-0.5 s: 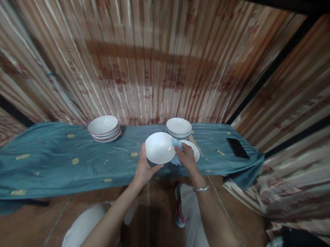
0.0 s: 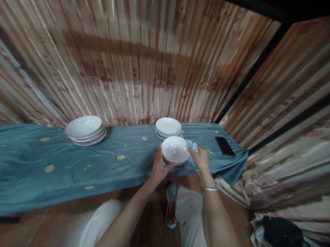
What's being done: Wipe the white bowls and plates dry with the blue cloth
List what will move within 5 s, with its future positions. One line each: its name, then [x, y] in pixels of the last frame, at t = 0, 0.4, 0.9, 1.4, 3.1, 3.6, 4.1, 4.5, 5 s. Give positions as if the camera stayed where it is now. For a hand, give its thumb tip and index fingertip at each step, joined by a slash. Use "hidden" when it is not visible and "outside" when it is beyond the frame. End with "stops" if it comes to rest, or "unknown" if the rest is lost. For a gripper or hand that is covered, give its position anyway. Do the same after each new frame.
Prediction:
light blue cloth: [192, 147] [191, 147] [192, 148] [157, 151] [102, 127] [124, 140] [138, 161] [120, 155] [122, 156]
white bowl with red rim and pattern: [84, 127] [84, 127] [84, 127] [84, 127] [78, 129] [93, 138] [115, 157] [114, 155] [118, 153]
left hand: [176, 163]/[162, 143] [177, 163]/[164, 145] [176, 164]/[163, 148] [159, 165]/[149, 148] unknown
right hand: [189, 148]/[189, 149] [189, 150]/[189, 150] [191, 149]/[192, 148] [157, 152]/[157, 150] [100, 128]/[102, 129] [122, 141]/[123, 142] [135, 158]/[138, 161] [120, 157]/[125, 152] [128, 160]/[122, 162]

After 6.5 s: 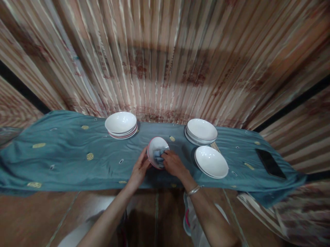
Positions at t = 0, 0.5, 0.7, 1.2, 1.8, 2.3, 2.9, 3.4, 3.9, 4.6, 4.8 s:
light blue cloth: [159, 155] [153, 157] [153, 153] [157, 144] [154, 150] [159, 149] [156, 161] [154, 150] [157, 153] [160, 164] [164, 170]
right hand: [165, 160]/[161, 160] [156, 161]/[151, 163] [154, 158]/[152, 160] [158, 147]/[156, 145] [155, 150]/[153, 153] [163, 151]/[159, 144] [160, 164]/[152, 166] [154, 158]/[150, 148] [162, 158]/[157, 151] [163, 166]/[160, 170] [164, 168]/[161, 169]

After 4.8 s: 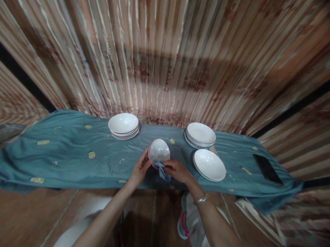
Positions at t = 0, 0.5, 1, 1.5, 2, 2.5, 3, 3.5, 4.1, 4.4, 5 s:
light blue cloth: [163, 171] [165, 158] [160, 146] [151, 143] [150, 152] [156, 163] [158, 166] [156, 154] [161, 156] [162, 167] [156, 163]
right hand: [163, 169]/[160, 170] [168, 159]/[167, 156] [165, 145]/[163, 140] [153, 148]/[150, 142] [152, 158]/[149, 151] [159, 165]/[155, 169] [162, 167]/[154, 167] [156, 158]/[150, 151] [165, 160]/[160, 156] [161, 166]/[157, 168] [157, 168]/[152, 164]

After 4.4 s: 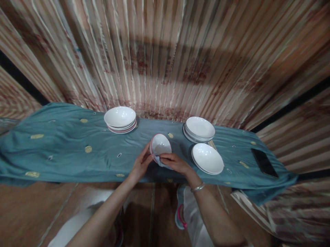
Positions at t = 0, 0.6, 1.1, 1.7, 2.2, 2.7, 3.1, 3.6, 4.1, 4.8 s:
light blue cloth: [160, 161] [154, 157] [154, 156] [175, 138] [142, 142] [153, 139] [154, 141] [155, 142] [153, 151] [142, 158]
white bowl with red rim and pattern: [160, 148] [159, 147] [156, 145] [152, 144] [150, 139] [144, 144] [141, 144] [143, 149] [142, 151] [143, 147]
left hand: [154, 154]/[151, 142] [149, 153]/[148, 144] [149, 156]/[153, 150] [154, 150]/[156, 152] [144, 146]/[145, 144] [135, 141]/[139, 143] [128, 141]/[135, 143] [130, 146]/[137, 142] [130, 149]/[137, 145] [130, 148]/[138, 142]
right hand: [159, 160]/[155, 162] [155, 162]/[150, 158] [157, 158]/[152, 157] [179, 137]/[176, 132] [141, 154]/[139, 140] [154, 136]/[152, 130] [155, 138]/[152, 136] [157, 143]/[155, 138] [152, 155]/[155, 145] [146, 171]/[140, 158]

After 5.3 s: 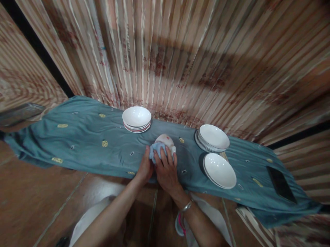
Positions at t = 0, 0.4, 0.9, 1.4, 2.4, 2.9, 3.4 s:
light blue cloth: [159, 150] [161, 146] [174, 145] [175, 146] [166, 140] [176, 146] [172, 150]
white bowl with red rim and pattern: [163, 146] [165, 149] [166, 153] [167, 153] [165, 152] [166, 151] [159, 150]
right hand: [157, 163]/[153, 152] [163, 154]/[163, 142] [178, 145]/[176, 137] [180, 145]/[177, 138] [171, 148]/[168, 138] [178, 144]/[176, 140] [173, 152]/[171, 145]

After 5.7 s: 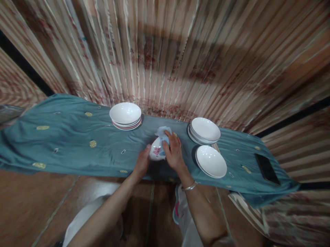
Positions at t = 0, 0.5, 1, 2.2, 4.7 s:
light blue cloth: [164, 135] [169, 141] [168, 142] [160, 145] [162, 139]
white bowl with red rim and pattern: [159, 148] [159, 147] [155, 145] [148, 146] [149, 144]
left hand: [152, 144]/[157, 146] [150, 143]/[154, 146] [143, 142]/[150, 140] [136, 144]/[143, 139] [139, 143]/[147, 144]
right hand: [165, 142]/[164, 131] [171, 137]/[167, 134] [168, 139]/[165, 136] [156, 154]/[162, 143] [163, 138]/[158, 137]

